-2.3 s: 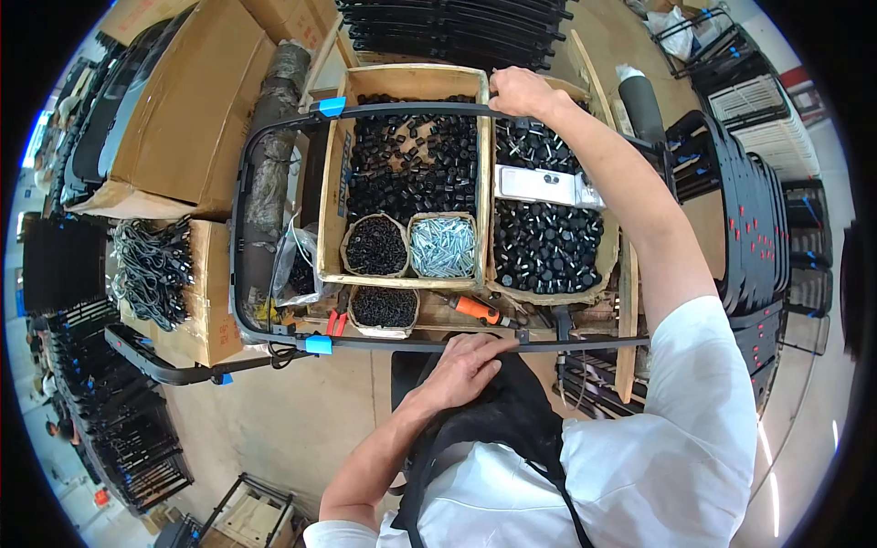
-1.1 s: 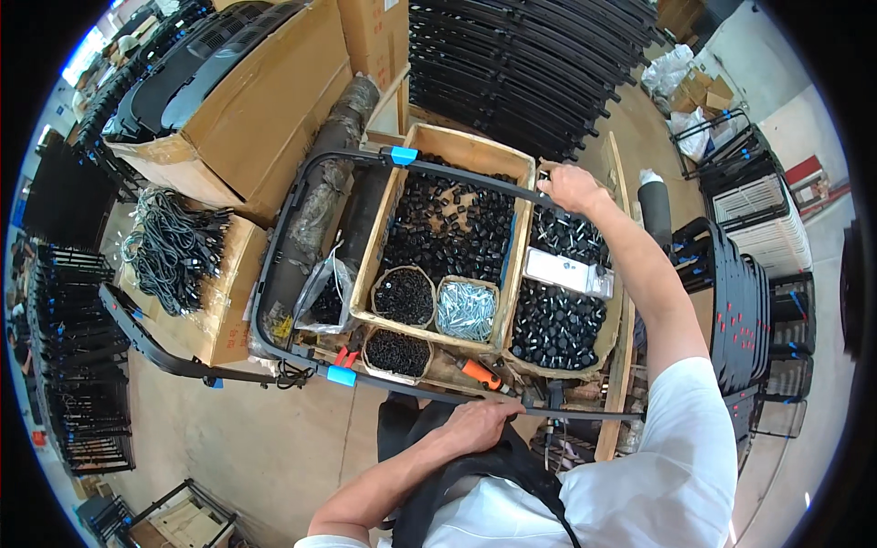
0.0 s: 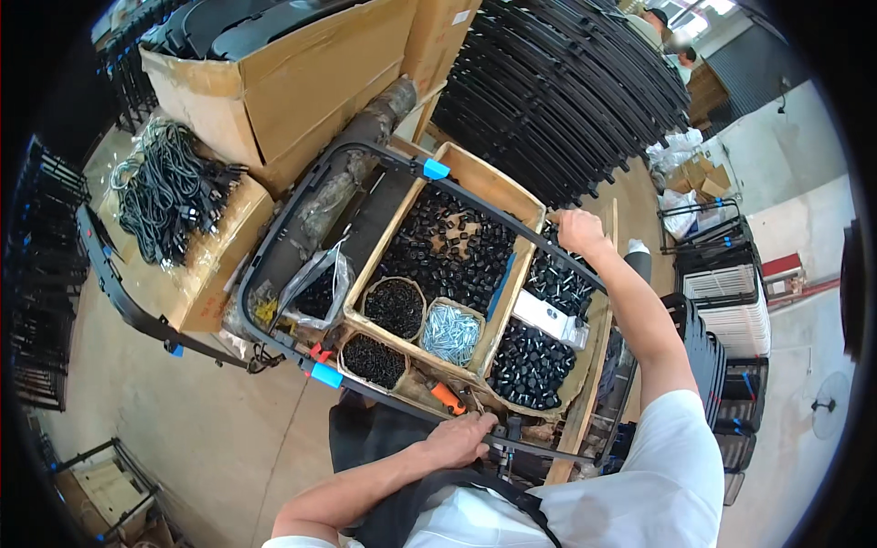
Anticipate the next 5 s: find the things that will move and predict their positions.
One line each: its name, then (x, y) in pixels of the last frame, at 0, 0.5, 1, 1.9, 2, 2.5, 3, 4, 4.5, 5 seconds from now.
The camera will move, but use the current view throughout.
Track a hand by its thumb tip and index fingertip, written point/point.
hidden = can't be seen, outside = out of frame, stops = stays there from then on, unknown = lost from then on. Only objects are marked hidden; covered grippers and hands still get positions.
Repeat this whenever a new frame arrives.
black U-shaped metal frame with blue clips: (493, 211) (488, 207) (488, 204) (494, 197) (491, 196) (502, 208) (508, 202) (512, 210) (515, 209) (499, 213)
black power cord: hidden hidden hidden hidden hidden (137, 214) (124, 199) (293, 326) (294, 326) (318, 352)
left hand: (487, 442)/(491, 430) (496, 441)/(496, 438) (481, 443)/(494, 430) (489, 441)/(492, 431) (489, 438)/(500, 426) (140, 216)/(140, 218) (132, 195)/(136, 205) (295, 354)/(292, 344) (295, 355)/(294, 348) (316, 366)/(314, 386)
right hand: (567, 234)/(567, 231) (566, 237)/(565, 235) (561, 235)/(561, 236) (543, 232)/(550, 222) (547, 232)/(555, 221) (482, 436)/(493, 422) (498, 440)/(518, 430) (501, 439)/(505, 435) (483, 428)/(503, 419) (382, 262)/(365, 269)

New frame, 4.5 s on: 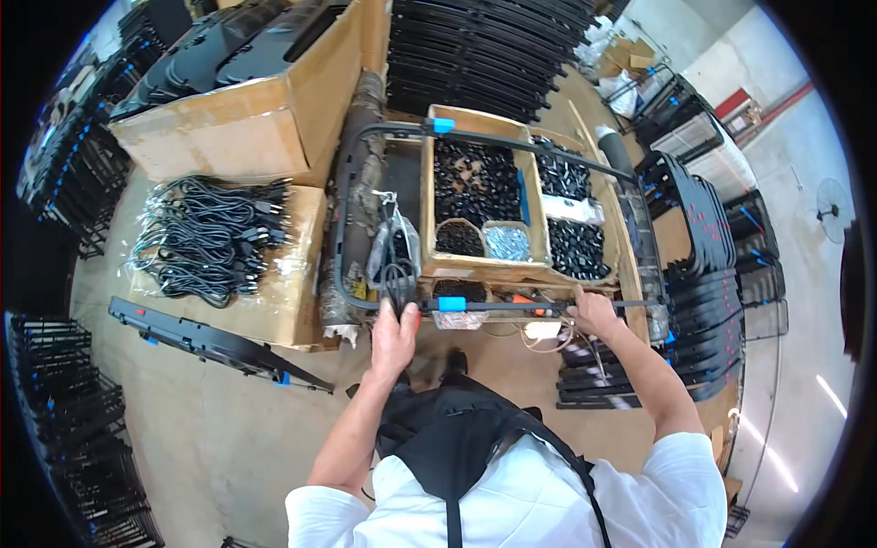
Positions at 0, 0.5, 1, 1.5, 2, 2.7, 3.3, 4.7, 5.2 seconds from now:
black power cord: (399, 285) (439, 285) (475, 308) (505, 281) (501, 329) (449, 369) (450, 352) (414, 371) (425, 374)
left hand: (413, 306)/(404, 306) (447, 292)/(450, 313) (472, 352)/(463, 369) (425, 316)/(397, 262) (499, 340)/(490, 319) (431, 359)/(451, 368) (419, 397)/(410, 360) (378, 350)/(384, 356) (385, 340)/(398, 342)
right hand: (569, 306)/(579, 293) (453, 197)/(443, 207) (534, 170)/(529, 168) (547, 286)/(538, 310) (567, 351)/(558, 374) (490, 387)/(488, 383) (472, 372)/(472, 370) (423, 376)/(429, 377) (437, 370)/(441, 377)

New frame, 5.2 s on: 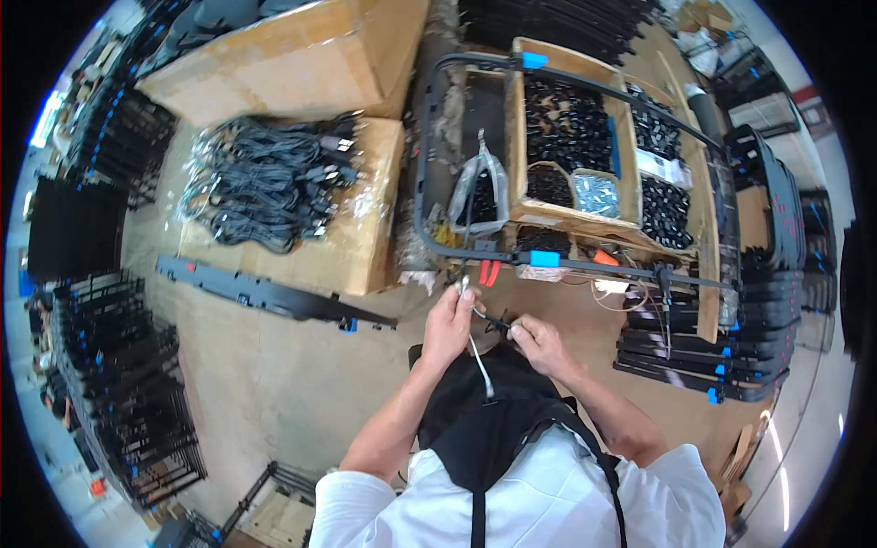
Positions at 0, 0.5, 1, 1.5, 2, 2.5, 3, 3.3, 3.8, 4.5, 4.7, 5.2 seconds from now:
black power cord: (496, 323) (490, 269) (477, 275) (464, 281) (450, 287) stops
black vented plastic cover: hidden outside outside outside outside (458, 88) (449, 122) stops
orange pneumatic screwdriver: (604, 258) (604, 258) (604, 258) (604, 258) (604, 258) (604, 258) (604, 258) (604, 258) (601, 261) (623, 286) (626, 307) (710, 318)
left hand: (464, 292)/(477, 294) (492, 301)/(495, 290) (274, 180)/(246, 188) outside outside (466, 168)/(415, 123) (454, 196)/(416, 163) (448, 199)/(409, 161) (534, 262)/(547, 258) (522, 269)/(525, 265) (531, 260)/(529, 260) (546, 253)/(545, 261)
right hand: (516, 329)/(518, 336) (490, 1)/(439, 3) (516, 240)/(509, 230) (550, 301)/(549, 290) (597, 374)/(594, 370) (582, 318)/(578, 312) (591, 308)/(585, 305) (573, 295)/(568, 293) (582, 265)/(575, 266) (610, 284)/(605, 280) (608, 310)/(606, 304) (670, 330)/(691, 315)

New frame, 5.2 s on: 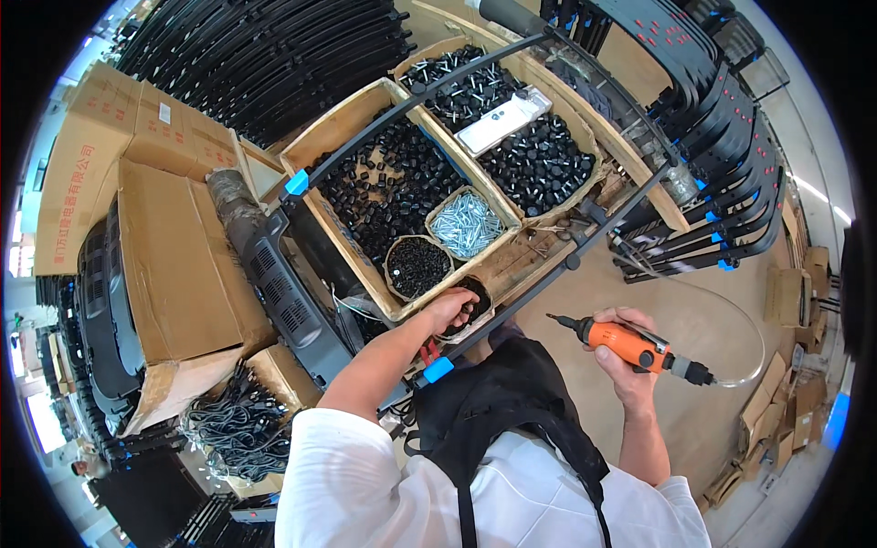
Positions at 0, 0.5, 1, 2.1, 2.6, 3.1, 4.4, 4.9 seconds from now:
orange pneumatic screwdriver: (626, 344) (641, 334) (535, 264) (299, 337) (265, 336) (261, 343) (368, 386) (453, 403)
handful of small black screws: (466, 308) (465, 314) (445, 306) (338, 346) (337, 336) (341, 329) (397, 372) (466, 392)
left hand: (472, 294)/(476, 301) (472, 296)/(478, 303) (432, 289)/(447, 285) (317, 335)/(324, 328) (315, 332)/(321, 320) (321, 322)/(326, 314) (366, 363)/(376, 354) (438, 382)/(449, 373)
right hand: (599, 353)/(620, 313) (605, 342)/(630, 295) (520, 281)/(514, 227) (321, 344)/(295, 308) (282, 344)/(262, 313) (280, 348)/(259, 326) (386, 386)/(351, 362) (463, 397)/(431, 378)

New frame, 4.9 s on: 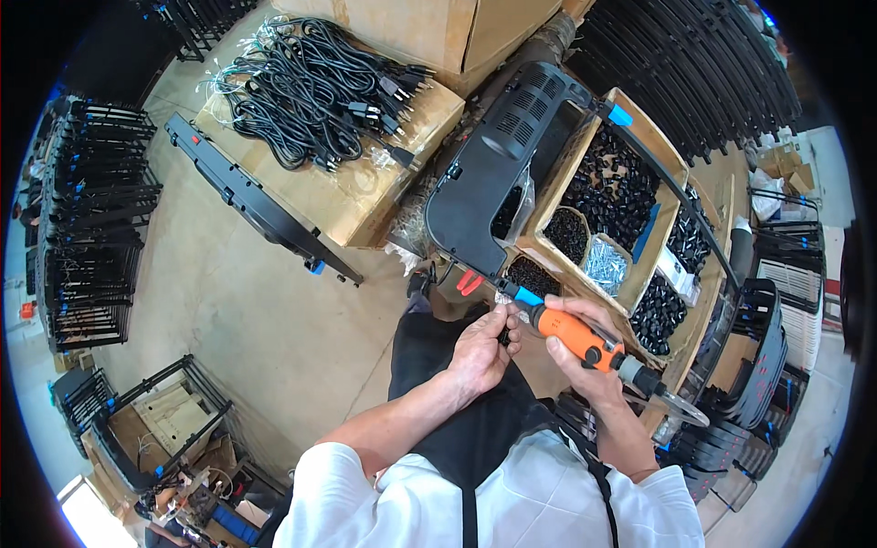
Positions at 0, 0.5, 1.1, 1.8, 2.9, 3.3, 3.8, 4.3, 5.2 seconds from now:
orange pneumatic screwdriver: (580, 340) (548, 299) (532, 293) (514, 287) (480, 263) (489, 257) (491, 182) (477, 185) (539, 292)
handful of small black screws: (503, 336) (474, 322) (478, 310) (469, 287) (467, 298) (465, 292) (462, 241) (456, 284) (470, 301)
left hand: (500, 305)/(514, 311) (474, 295)/(487, 297) (475, 277)/(489, 286) (459, 256)/(477, 260) (464, 275)/(472, 267) (460, 265)/(467, 251) (454, 213)/(457, 200) (456, 255)/(466, 255) (461, 272)/(475, 274)
right hand: (550, 343)/(563, 305) (521, 305)/(528, 271) (511, 305)/(512, 273) (486, 295)/(492, 251) (464, 278)/(453, 239) (470, 276)/(461, 231) (462, 201)/(462, 155) (454, 204)/(447, 176) (508, 302)/(507, 260)

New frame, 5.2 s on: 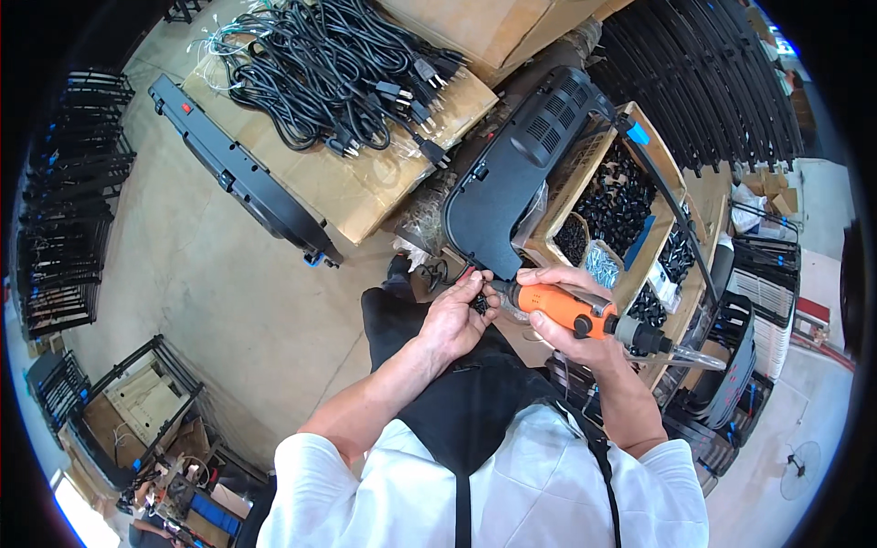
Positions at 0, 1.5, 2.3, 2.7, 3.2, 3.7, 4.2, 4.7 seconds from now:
orange pneumatic screwdriver: (567, 311) (516, 264) (542, 258) (550, 255) (521, 260) (595, 266) (696, 207) (694, 153)
handful of small black screws: (480, 303) hidden hidden hidden (404, 315) (469, 271) (595, 192) (612, 157)
left hand: (473, 273)/(486, 276) (494, 288)/(503, 243) (572, 287)/(556, 262) (574, 292)/(554, 262) (395, 285)/(407, 281) (484, 238)/(491, 242) (598, 158)/(607, 170) (610, 132)/(618, 138)
right hand: (535, 316)/(540, 277) (496, 285)/(494, 251) (511, 266)/(497, 249) (517, 263)/(506, 236) (494, 271)/(489, 246) (561, 270)/(575, 226) (673, 200)/(684, 173) (677, 147)/(680, 128)

